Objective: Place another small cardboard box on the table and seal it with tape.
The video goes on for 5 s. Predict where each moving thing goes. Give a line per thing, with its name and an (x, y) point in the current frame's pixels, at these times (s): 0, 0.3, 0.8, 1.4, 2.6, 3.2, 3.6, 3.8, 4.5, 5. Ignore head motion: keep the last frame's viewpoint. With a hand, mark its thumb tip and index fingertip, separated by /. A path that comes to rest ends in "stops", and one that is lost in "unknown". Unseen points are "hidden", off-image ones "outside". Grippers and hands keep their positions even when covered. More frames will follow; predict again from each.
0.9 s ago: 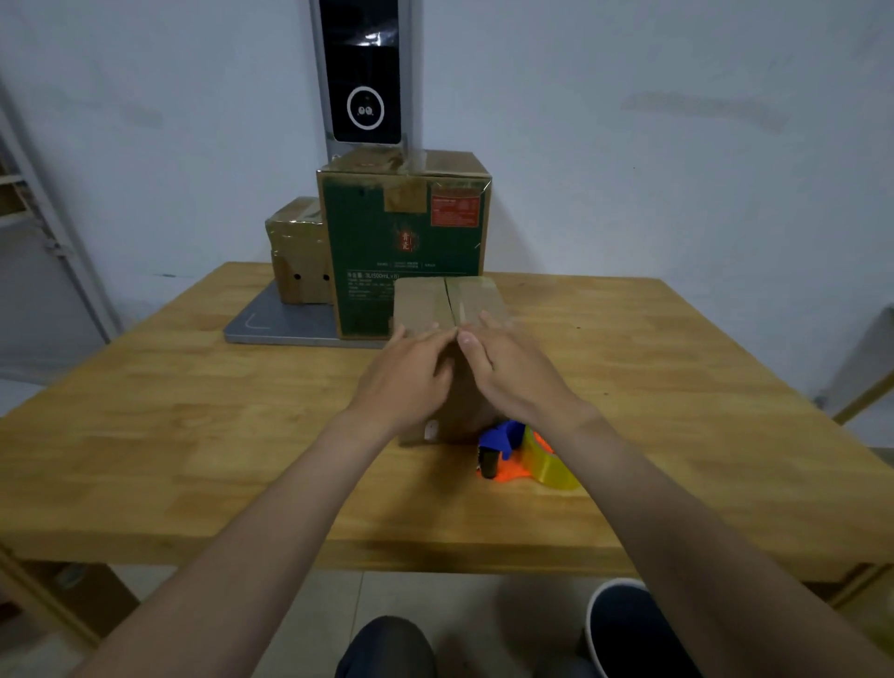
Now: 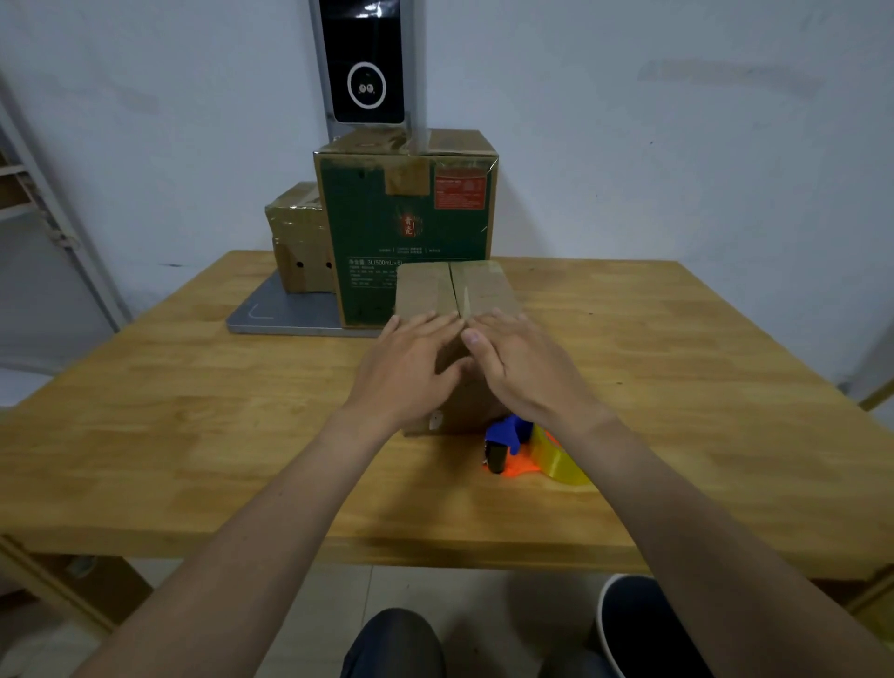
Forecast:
small brown cardboard box: (455, 345) (455, 345) (456, 344) (449, 341) (449, 339) (449, 337) (451, 338) (449, 338) (577, 316) (556, 292)
left hand: (469, 349)/(463, 308) (450, 342)/(436, 306) (428, 336)/(392, 300) (457, 321)/(458, 306) (390, 334)/(383, 301) (437, 326)/(445, 303) (395, 322)/(406, 295) (390, 333)/(394, 317) (514, 305)/(522, 298) (521, 278)/(503, 290)
right hand: (471, 329)/(465, 324) (489, 344)/(502, 315) (504, 331)/(532, 321) (456, 315)/(449, 307) (477, 325)/(463, 308) (474, 330)/(457, 311) (516, 337)/(513, 306) (515, 333)/(512, 316) (636, 326)/(634, 303) (593, 307)/(613, 288)

